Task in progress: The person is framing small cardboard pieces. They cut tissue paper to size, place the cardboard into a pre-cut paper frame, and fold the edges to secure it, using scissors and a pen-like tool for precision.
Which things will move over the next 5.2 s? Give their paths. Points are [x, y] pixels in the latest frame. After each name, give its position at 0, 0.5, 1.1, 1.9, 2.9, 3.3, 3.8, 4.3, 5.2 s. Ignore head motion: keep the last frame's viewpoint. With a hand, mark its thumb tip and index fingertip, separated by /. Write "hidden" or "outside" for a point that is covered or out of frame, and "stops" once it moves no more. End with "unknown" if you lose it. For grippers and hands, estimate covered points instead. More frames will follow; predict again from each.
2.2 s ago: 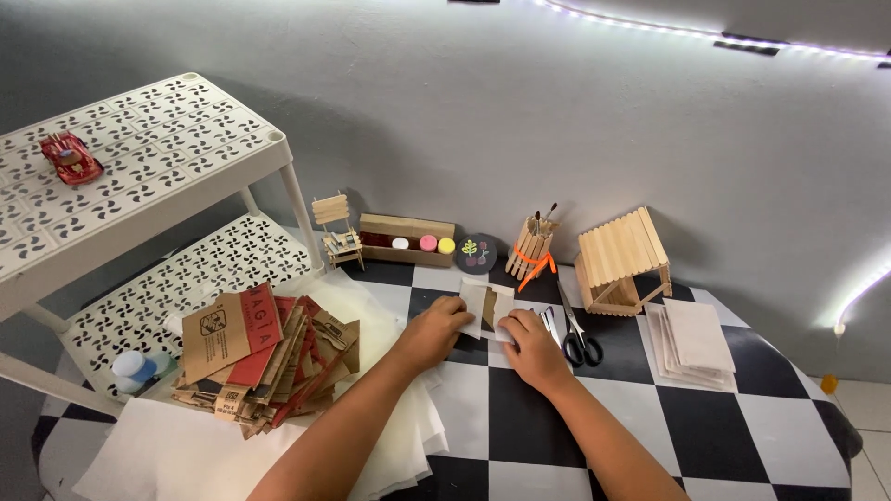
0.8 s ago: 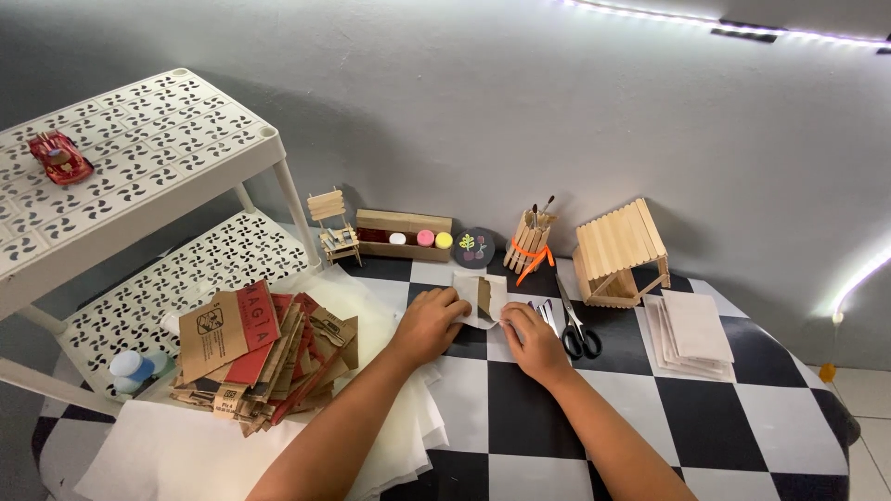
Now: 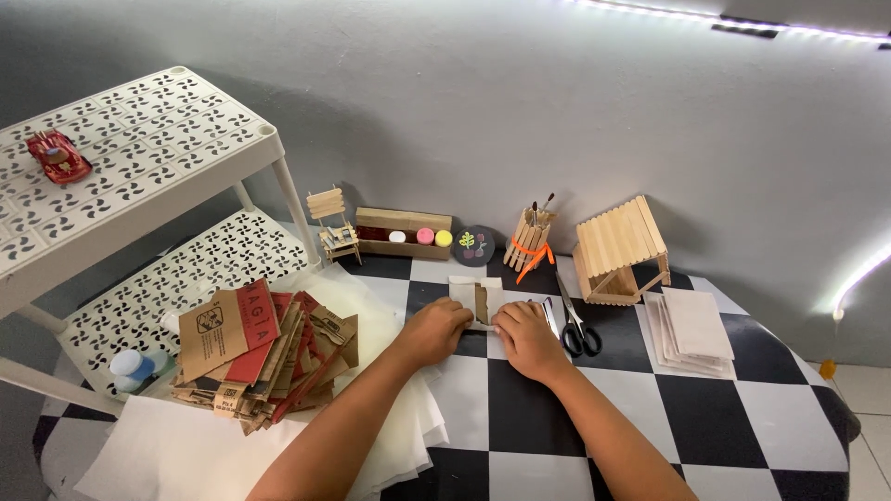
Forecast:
left hand: [465, 321]/[471, 322] [465, 319]/[460, 295] [470, 328]/[476, 315] [475, 316]/[469, 298] [474, 319]/[466, 293] [474, 323]/[469, 301] [485, 345]/[478, 301] [477, 320]/[467, 292] [480, 325]/[474, 294]
right hand: [496, 327]/[495, 330] [499, 327]/[501, 309] [496, 326]/[494, 324] [501, 319]/[499, 325] [484, 331]/[482, 320] [482, 331]/[485, 332] [490, 326]/[487, 323] [499, 324]/[498, 316] [488, 326]/[488, 319]

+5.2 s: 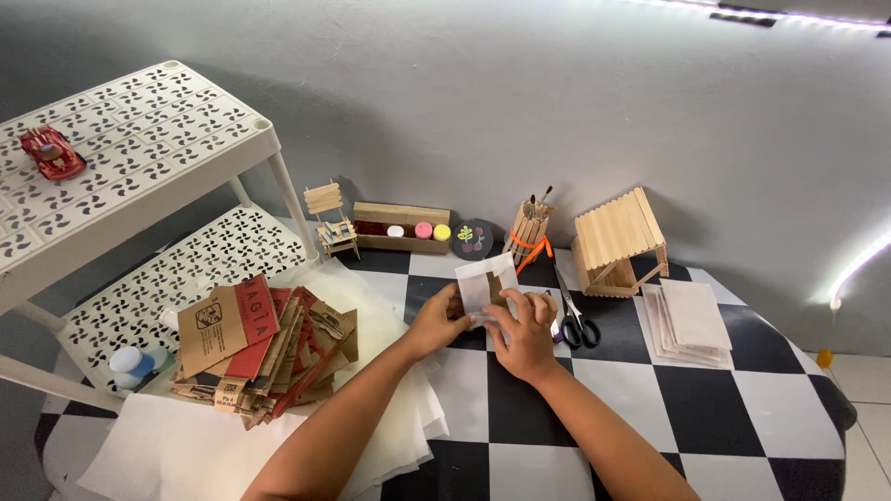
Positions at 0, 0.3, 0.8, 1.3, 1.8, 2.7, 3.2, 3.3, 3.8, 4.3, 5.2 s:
cardboard piece wrapped in white paper: [490, 288] [499, 290] [487, 290] [483, 291] [488, 294] [469, 266] [460, 259] [459, 257] [466, 262] [487, 283] [473, 279]
purple and white stapler: [553, 315] [553, 315] [553, 315] [553, 315] [553, 315] [536, 306] [514, 303] [510, 306] [508, 313] [496, 325] [498, 324]
left hand: [479, 319]/[472, 288] [481, 311]/[477, 297] [477, 324]/[472, 291] [476, 330]/[465, 292] [475, 336]/[474, 303] [468, 296]/[458, 281] [459, 286]/[451, 276] [459, 286]/[449, 275] [469, 292]/[458, 285] [490, 316]/[482, 303] [465, 294]/[464, 285]
right hand: [487, 319]/[486, 312] [489, 322]/[490, 326] [491, 322]/[486, 323] [489, 320]/[486, 323] [486, 324]/[491, 325] [520, 302]/[525, 288] [507, 316]/[501, 295] [507, 313]/[505, 293] [490, 319]/[501, 300] [482, 325]/[480, 327] [490, 325]/[506, 315]

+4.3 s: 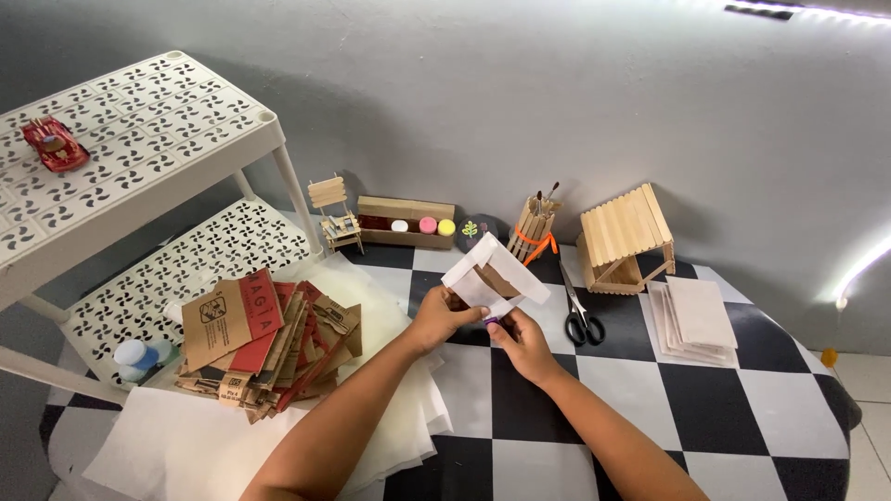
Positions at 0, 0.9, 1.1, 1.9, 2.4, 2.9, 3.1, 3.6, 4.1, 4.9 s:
cardboard piece wrapped in white paper: [493, 280] [478, 275] [480, 279] [476, 297] stops
purple and white stapler: [501, 321] [503, 321] [523, 307] [537, 309] stops
left hand: [495, 313]/[488, 299] [470, 290]/[469, 281] [460, 284]/[464, 279] [481, 324]/[481, 315] [476, 322]/[478, 318] [480, 326]/[482, 318] [477, 323]/[479, 313] [480, 320]/[481, 310] [482, 319]/[485, 316] [483, 322]/[482, 321]
right hand: [487, 322]/[485, 323] [494, 322]/[510, 311] [510, 314]/[526, 292] [505, 324]/[496, 310] [500, 322]/[492, 311] [494, 321]/[497, 317] [497, 322]/[495, 318] [500, 316]/[499, 309] [497, 319]/[497, 315] [495, 323]/[495, 322]

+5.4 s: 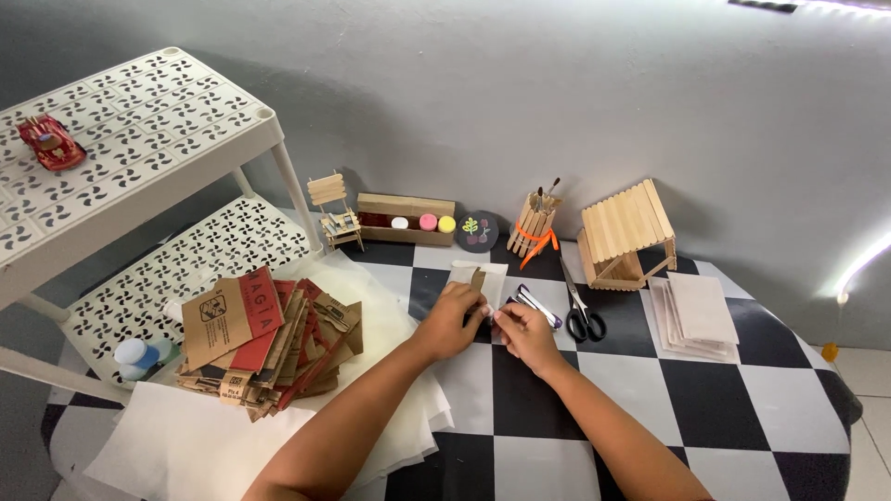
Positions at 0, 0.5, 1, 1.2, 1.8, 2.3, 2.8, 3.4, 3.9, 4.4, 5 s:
cardboard piece wrapped in white paper: [476, 289] [476, 289] [475, 285] [478, 286] [488, 275] [488, 279] [489, 278] [465, 262] [477, 268] [486, 275] [490, 276]
purple and white stapler: [537, 306] [537, 306] [537, 306] [537, 306] [537, 306] [537, 306] [537, 306] [525, 304] [502, 315] stops
left hand: [485, 309]/[484, 310] [494, 317]/[478, 275] [499, 314]/[451, 253] [495, 310]/[453, 249] [496, 312]/[474, 280] [491, 312]/[480, 299] [508, 322]/[486, 295] [489, 294]/[468, 279] [500, 300]/[485, 295] [510, 313]/[495, 308] [495, 305]/[486, 299]
right hand: [494, 314]/[491, 321] [501, 317]/[497, 321] [497, 316]/[496, 326] [499, 316]/[495, 332] [501, 310]/[495, 325] [500, 311]/[497, 326] [501, 311]/[496, 324] [508, 310]/[531, 288] [495, 318]/[489, 301] [499, 318]/[492, 301] [506, 311]/[499, 314]

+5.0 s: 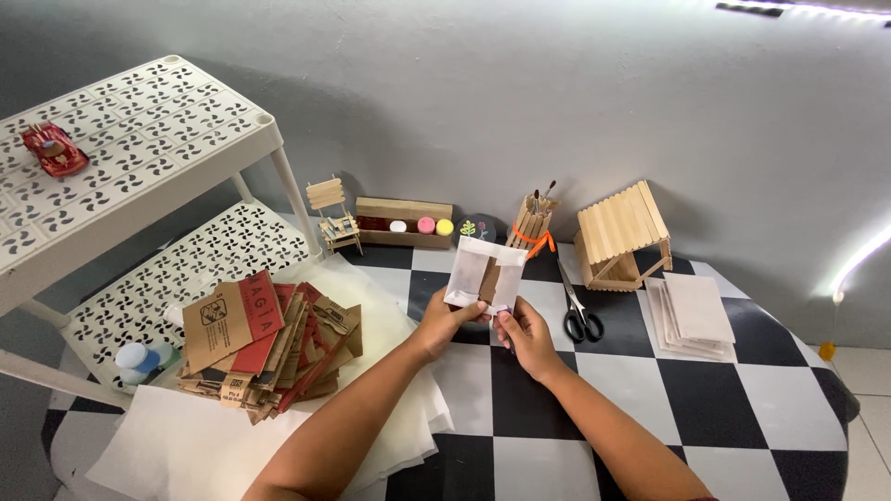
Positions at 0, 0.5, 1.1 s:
purple and white stapler: [504, 317] [504, 319] [540, 292]
left hand: [491, 306]/[482, 300] [490, 312]/[483, 306] [469, 302]/[468, 285]
right hand: [502, 311]/[495, 315] [502, 310]/[502, 325] [540, 303]/[545, 281]

